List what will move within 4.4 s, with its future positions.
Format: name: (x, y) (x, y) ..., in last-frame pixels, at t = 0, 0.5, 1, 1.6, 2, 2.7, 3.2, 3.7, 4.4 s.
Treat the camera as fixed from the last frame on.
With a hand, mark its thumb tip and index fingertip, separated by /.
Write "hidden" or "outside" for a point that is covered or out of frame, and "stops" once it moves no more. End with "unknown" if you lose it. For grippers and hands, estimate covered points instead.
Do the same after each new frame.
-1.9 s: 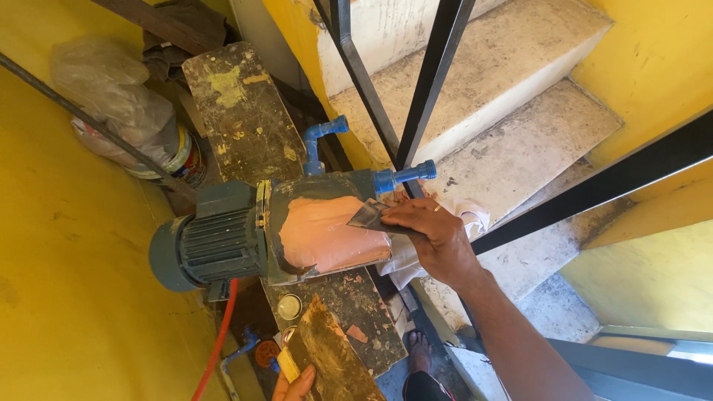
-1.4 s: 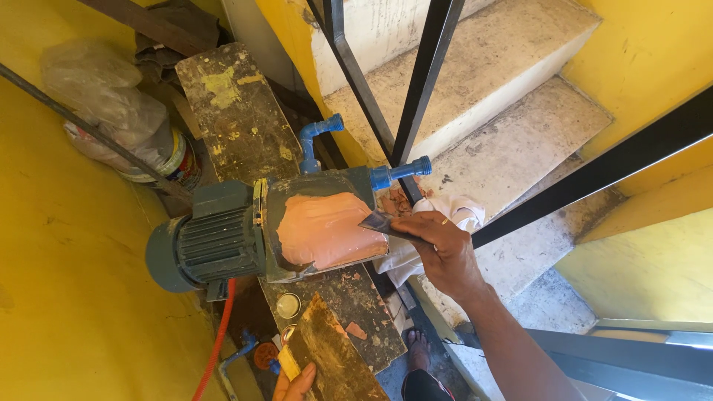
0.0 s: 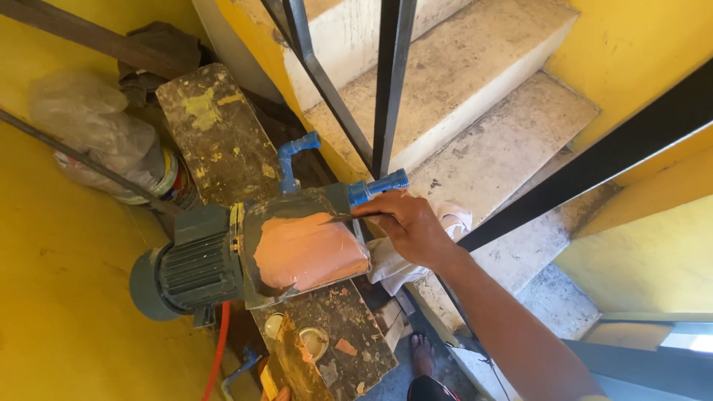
small metal putty scraper: (356, 216) (367, 237) (377, 332) (406, 247) (376, 229) (347, 211) (320, 179) (346, 217) (319, 192)
wide scraper with wooden grip: hidden (305, 363) (361, 357) (306, 369) (307, 392) (303, 393) (308, 390) stops
right hand: (374, 218)/(357, 210) (389, 241)/(374, 231) (408, 346)/(391, 332) (412, 250)/(408, 233) (379, 225)/(374, 213) (344, 213)/(340, 194) (316, 180)/(310, 159) (344, 218)/(338, 199) (311, 192)/(307, 175)

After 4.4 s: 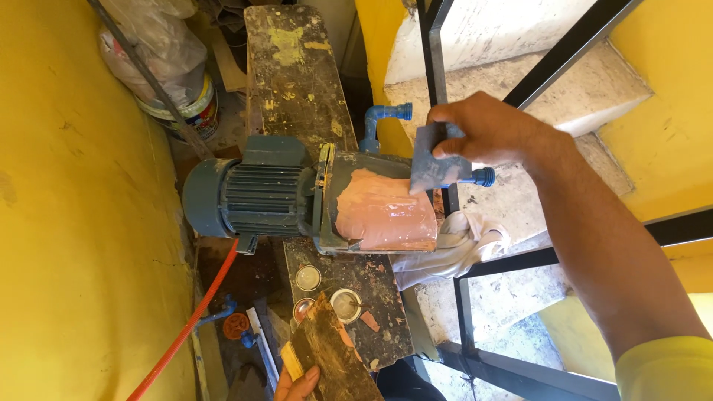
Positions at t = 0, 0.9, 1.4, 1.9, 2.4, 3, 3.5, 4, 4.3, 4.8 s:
small metal putty scraper: (439, 158) (479, 273) (461, 178) (466, 172) (466, 299) (461, 176) (465, 205) (468, 235) (488, 272) (478, 332)
wide scraper with wooden grip: (328, 354) (363, 324) (336, 334) (337, 338) (406, 323) (329, 326) (323, 336) (333, 336) (350, 340) (387, 333)
left hand: (312, 368)/(305, 340) (350, 331)/(347, 290) (317, 344)/(312, 315) (318, 344)/(313, 318) (387, 323)/(390, 290) (317, 336)/(314, 305) (309, 342)/(301, 318) (320, 340)/(310, 314) (341, 347)/(338, 316) (365, 337)/(372, 308)
right hand: (434, 155)/(429, 138) (482, 266)/(474, 241) (462, 171)/(468, 148) (468, 163)/(474, 144) (475, 279)/(456, 253) (482, 194)/(479, 171) (488, 222)/(478, 204) (489, 253)/(484, 233) (504, 291)/(506, 271) (493, 341)/(497, 326)

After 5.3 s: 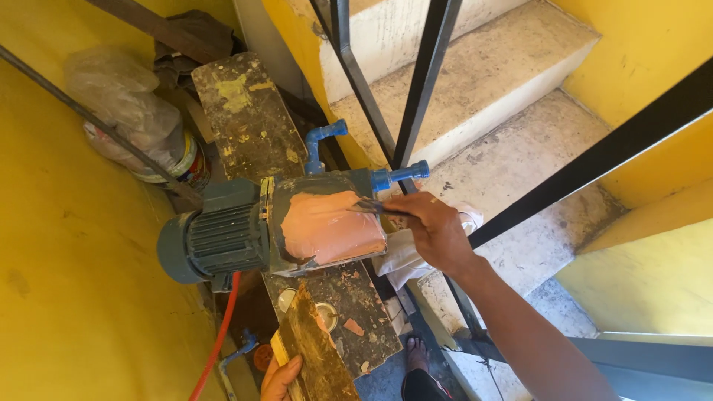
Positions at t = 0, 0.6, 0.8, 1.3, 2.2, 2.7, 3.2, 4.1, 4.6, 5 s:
small metal putty scraper: (382, 208) (386, 342) (415, 298) (397, 208) (361, 171) (363, 234) (395, 334) (363, 182) (359, 186) (368, 183)
wide scraper with wooden grip: (313, 348) (357, 339) (309, 344) (309, 366) (313, 371) (337, 345) (323, 323) (334, 366) stops
left hand: (296, 357)/(294, 332) (337, 344)/(344, 314) (294, 348)/(296, 312) (282, 374)/(285, 346) (289, 383)/(288, 362) (311, 352)/(309, 318) (311, 329)/(300, 294) (314, 374)/(301, 336) (314, 381)/(301, 343) (315, 383)/(301, 342)
right hand: (406, 214)/(389, 204) (410, 365)/(402, 342) (440, 305)/(426, 291) (402, 201)/(395, 189) (358, 163)/(354, 153) (366, 221)/(360, 204) (416, 356)/(398, 343) (361, 174)/(362, 165) (359, 178)/(361, 171) (368, 174)/(370, 164)

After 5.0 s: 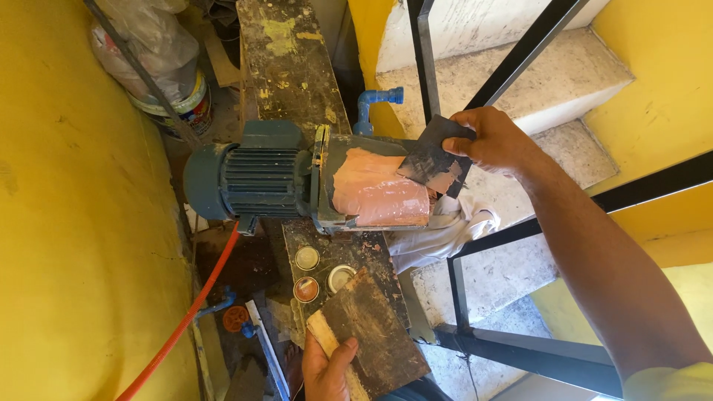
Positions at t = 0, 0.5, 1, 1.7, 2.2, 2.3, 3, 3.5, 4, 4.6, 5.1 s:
small metal putty scraper: (439, 157) (458, 153) (434, 156) (467, 156) (453, 148) (451, 145) (439, 145) (426, 139) (404, 133) (424, 141) (411, 137)
right hand: (445, 147)/(445, 139) (466, 144)/(464, 134) (441, 147)/(443, 134) (475, 149)/(475, 139) (455, 139)/(449, 128) (451, 136)/(446, 126) (436, 132)/(426, 121) (420, 130)/(409, 118) (399, 122)/(389, 104) (421, 130)/(411, 121) (403, 129)/(393, 115)

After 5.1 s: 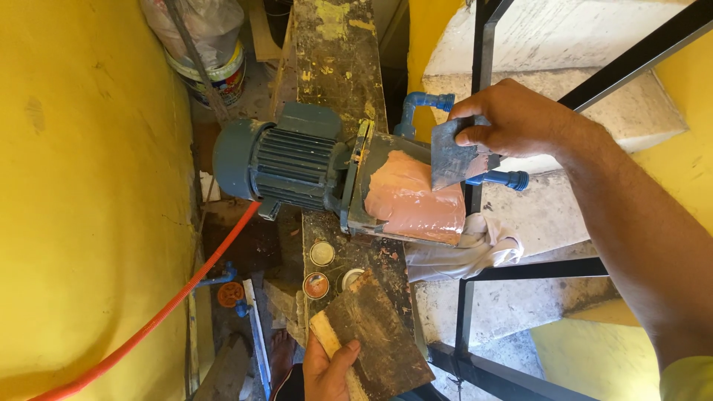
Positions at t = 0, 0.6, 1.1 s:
small metal putty scraper: (462, 151) (431, 141) (442, 106)
right hand: (458, 142)/(447, 126) (427, 129)/(416, 107) (445, 98)/(445, 89)

